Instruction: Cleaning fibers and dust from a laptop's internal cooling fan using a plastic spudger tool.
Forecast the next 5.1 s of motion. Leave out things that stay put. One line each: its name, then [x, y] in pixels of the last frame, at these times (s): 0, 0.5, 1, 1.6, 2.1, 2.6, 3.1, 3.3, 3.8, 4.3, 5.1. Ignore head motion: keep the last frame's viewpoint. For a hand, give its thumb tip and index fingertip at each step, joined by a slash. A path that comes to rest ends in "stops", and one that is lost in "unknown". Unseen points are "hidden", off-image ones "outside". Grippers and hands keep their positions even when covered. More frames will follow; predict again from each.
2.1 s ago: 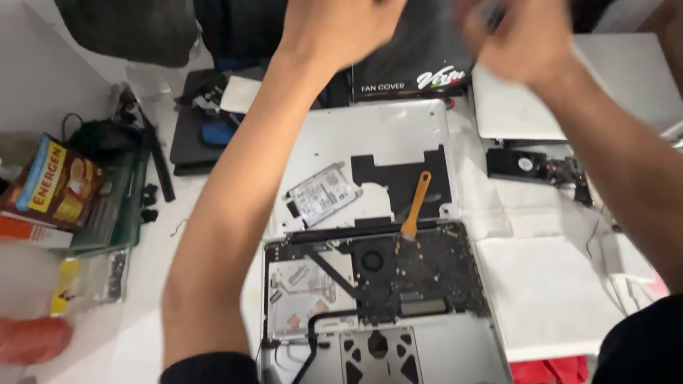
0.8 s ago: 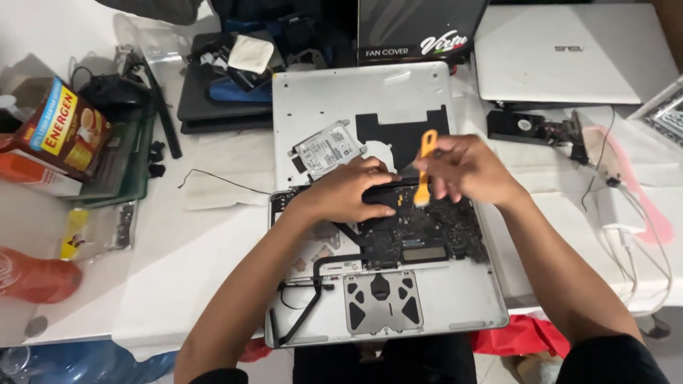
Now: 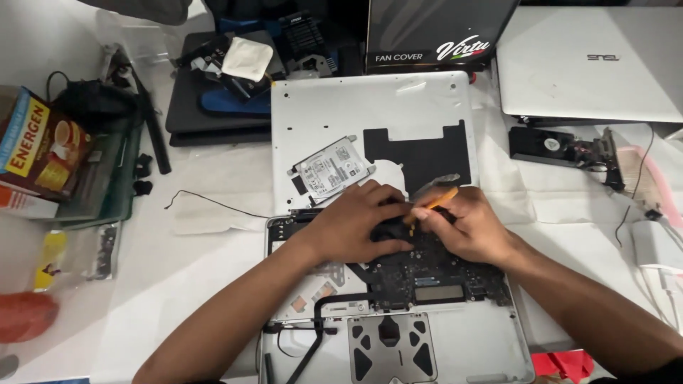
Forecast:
right hand: [416, 210]/[412, 215] [413, 214]/[412, 221] [412, 216]/[408, 223] [414, 215]/[415, 222] [415, 217]/[418, 224] [424, 207]/[427, 219] [422, 202]/[427, 219] [420, 206]/[424, 219] [413, 212]/[417, 224] stops

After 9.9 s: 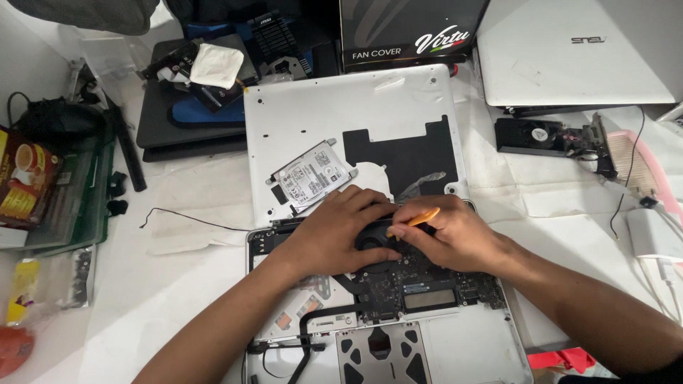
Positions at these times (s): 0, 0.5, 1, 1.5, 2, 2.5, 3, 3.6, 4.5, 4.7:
right hand: [396, 223]/[388, 228] [394, 224]/[388, 230] [396, 225]/[395, 232] [396, 225]/[396, 234] [396, 223]/[394, 231] [395, 222]/[394, 231] [396, 222]/[394, 230] [394, 222]/[395, 230] [396, 223]/[398, 233] [398, 226]/[402, 236]

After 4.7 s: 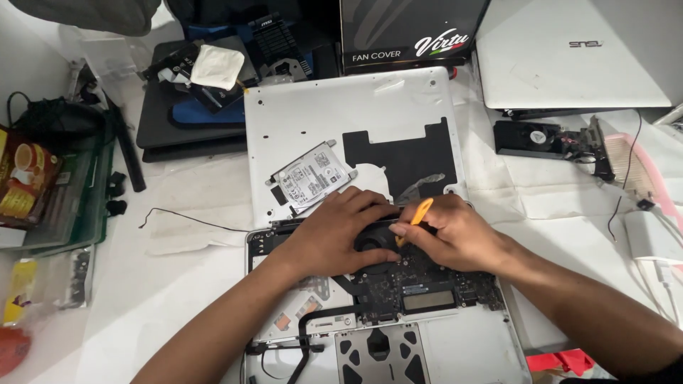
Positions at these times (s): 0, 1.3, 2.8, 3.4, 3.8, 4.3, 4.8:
right hand: [397, 227]/[401, 238] [395, 224]/[397, 230] [403, 221]/[409, 231] [397, 215]/[402, 225] [396, 212]/[400, 225] [397, 212]/[400, 224] [396, 211]/[396, 220]

